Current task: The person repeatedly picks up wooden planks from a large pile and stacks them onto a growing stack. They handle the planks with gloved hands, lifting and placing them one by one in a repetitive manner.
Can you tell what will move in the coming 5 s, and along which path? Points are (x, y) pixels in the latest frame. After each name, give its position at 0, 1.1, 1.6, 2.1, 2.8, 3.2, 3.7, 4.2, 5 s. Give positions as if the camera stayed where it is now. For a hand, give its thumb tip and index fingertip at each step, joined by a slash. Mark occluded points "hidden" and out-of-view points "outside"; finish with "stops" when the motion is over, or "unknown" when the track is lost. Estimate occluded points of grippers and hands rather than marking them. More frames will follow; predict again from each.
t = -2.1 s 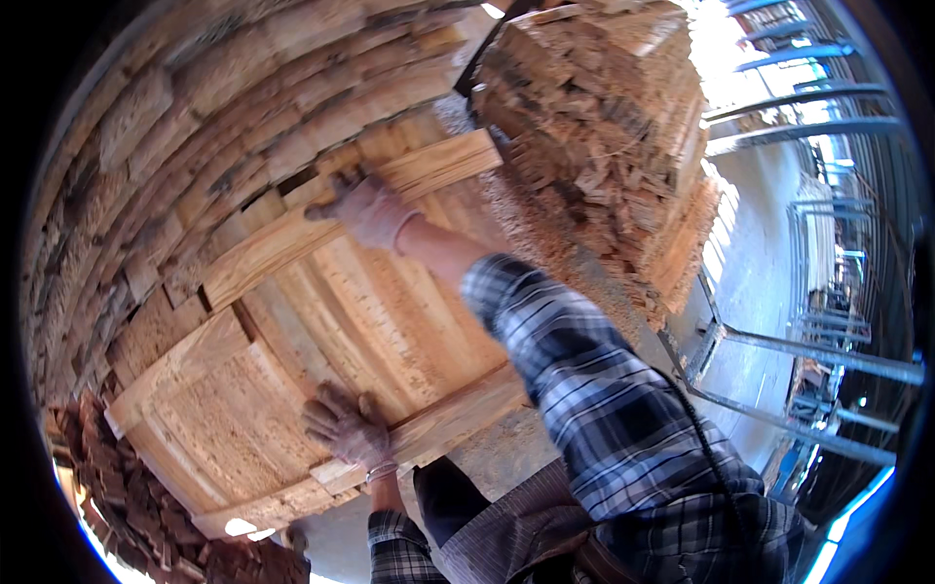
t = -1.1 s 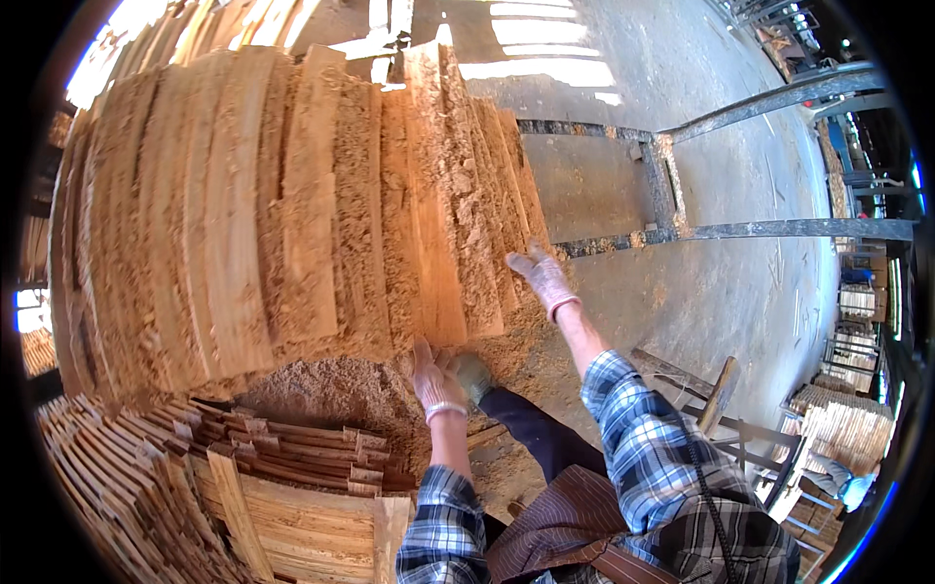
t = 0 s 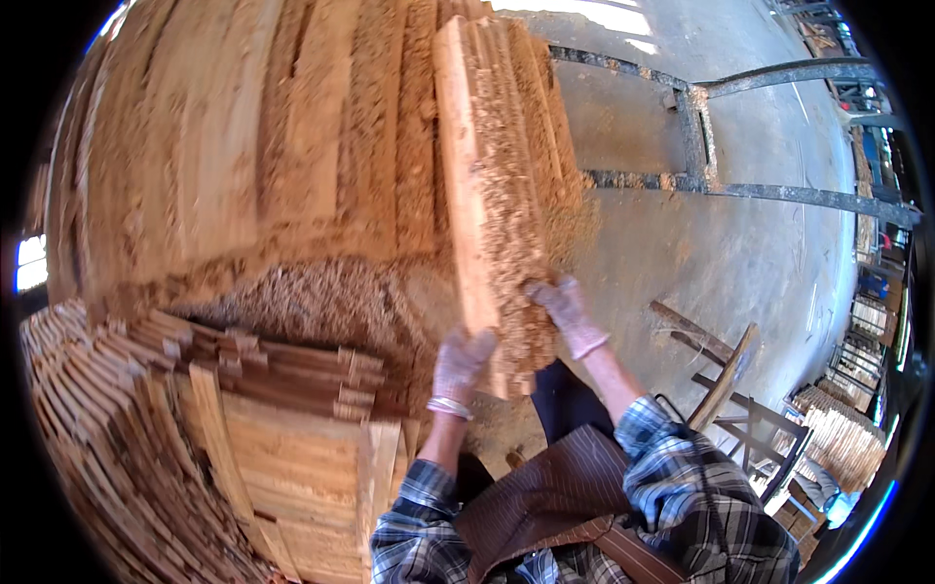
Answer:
bundle of wooden planks: (492, 204) (493, 435) (399, 508) (299, 498) stops
flat wooden plank with wavy grain: hidden hidden hidden hidden (291, 490) (291, 490) (291, 490) (298, 501) (285, 517)
left hand: (497, 337)/(484, 332) (502, 436)/(493, 423) (490, 535)/(424, 525) (373, 506)/(354, 500) (395, 537)/(402, 522) (398, 519)/(405, 512) (405, 522)/(413, 516) (414, 525)/(407, 511) (415, 540)/(386, 527)
right hand: (526, 292)/(520, 278) (498, 395)/(489, 398) (471, 495)/(455, 471) (329, 499)/(294, 457) (433, 440)/(434, 434) (420, 438)/(420, 430) (414, 436)/(418, 431) (324, 514)/(310, 467) (322, 495)/(314, 457)

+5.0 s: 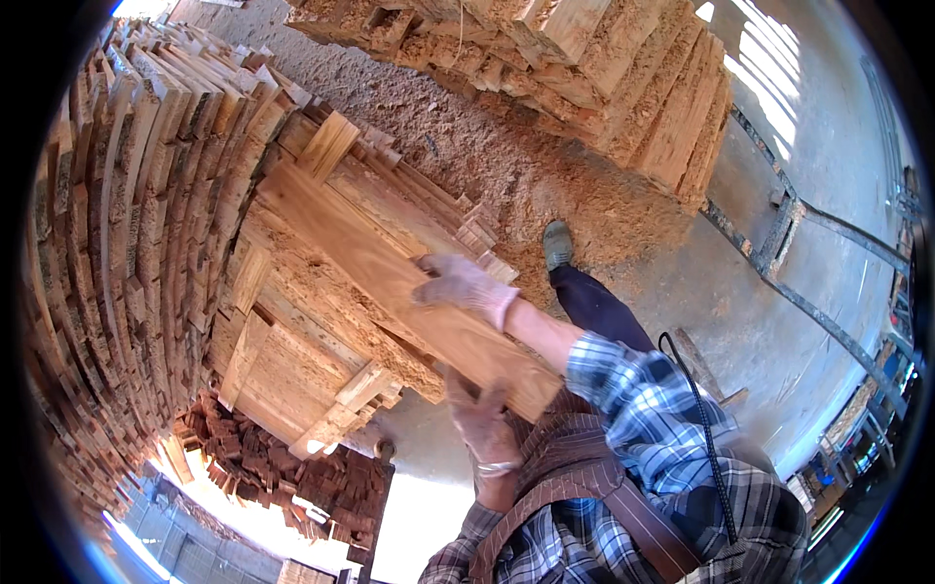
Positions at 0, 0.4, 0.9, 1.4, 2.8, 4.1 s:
bundle of wooden planks: (336, 307) (336, 307) (336, 307) (336, 307) (368, 268) (358, 266)
flat wooden plank with wavy grain: (406, 289) (515, 239) (494, 216) (485, 225) (385, 252) hidden
left hand: (505, 379)/(461, 361) (551, 328)/(543, 317) (517, 261)/(526, 269) (513, 285)/(514, 289) (349, 235)/(327, 227) (575, 11)/(519, 4)
right hand: (417, 300)/(419, 264) (496, 218)/(507, 189) (476, 205)/(475, 197) (478, 206)/(471, 196) (532, 134)/(543, 113) (629, 47)/(611, 46)

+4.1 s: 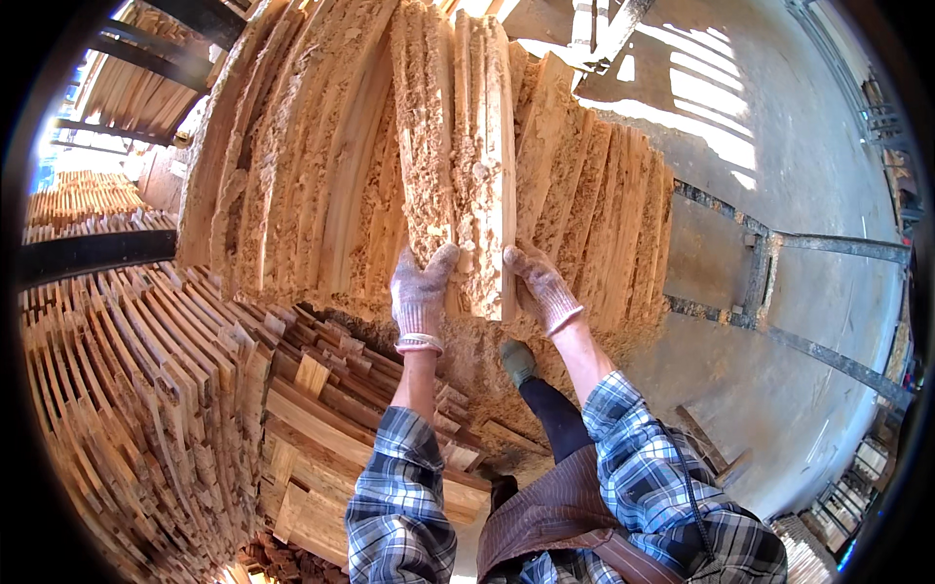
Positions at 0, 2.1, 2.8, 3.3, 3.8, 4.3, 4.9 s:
bundle of sawdust-covered planks: (456, 164) (329, 528) (321, 537) (327, 535) (327, 535) (318, 541) (317, 537)
left hand: (451, 247)/(409, 240) (358, 544)/(334, 545) (350, 547)/(335, 542) (332, 545)/(331, 540) (338, 546)/(339, 538) (327, 553)/(325, 548) (315, 546)/(316, 543)
right hand: (516, 253)/(509, 240) (353, 507)/(359, 493) (342, 535)/(347, 518) (347, 526)/(325, 507) (347, 534)/(337, 502) (336, 541)/(324, 512) (335, 518)/(318, 513)

